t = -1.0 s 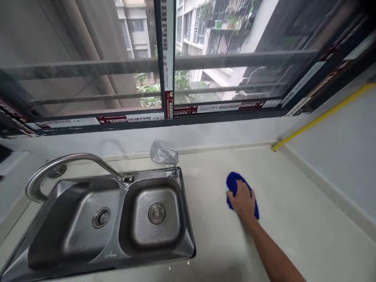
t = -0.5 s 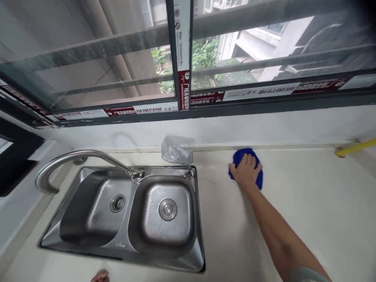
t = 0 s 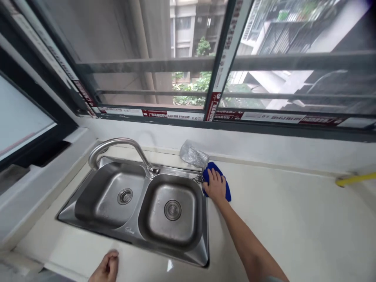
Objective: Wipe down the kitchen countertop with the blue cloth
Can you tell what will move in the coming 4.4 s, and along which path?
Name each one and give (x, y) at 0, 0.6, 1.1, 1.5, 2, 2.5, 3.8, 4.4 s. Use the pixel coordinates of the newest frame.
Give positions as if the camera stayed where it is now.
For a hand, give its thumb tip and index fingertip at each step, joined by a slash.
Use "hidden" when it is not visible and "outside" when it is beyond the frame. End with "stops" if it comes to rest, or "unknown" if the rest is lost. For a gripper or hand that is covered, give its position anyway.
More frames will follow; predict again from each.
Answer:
blue cloth: (217, 180) (218, 250) (219, 233) (217, 192) (221, 237) hidden (121, 246) (211, 275)
left hand: (112, 255)/(115, 254) (120, 253)/(124, 247) (121, 257)/(124, 250) (119, 259)/(124, 255) (121, 258)/(126, 252) (96, 256)/(103, 248) (88, 257)/(93, 250) (89, 250)/(94, 244)
right hand: (207, 182)/(209, 170) (212, 255)/(203, 240) (215, 240)/(205, 225) (210, 195)/(207, 186) (213, 241)/(207, 225) unknown

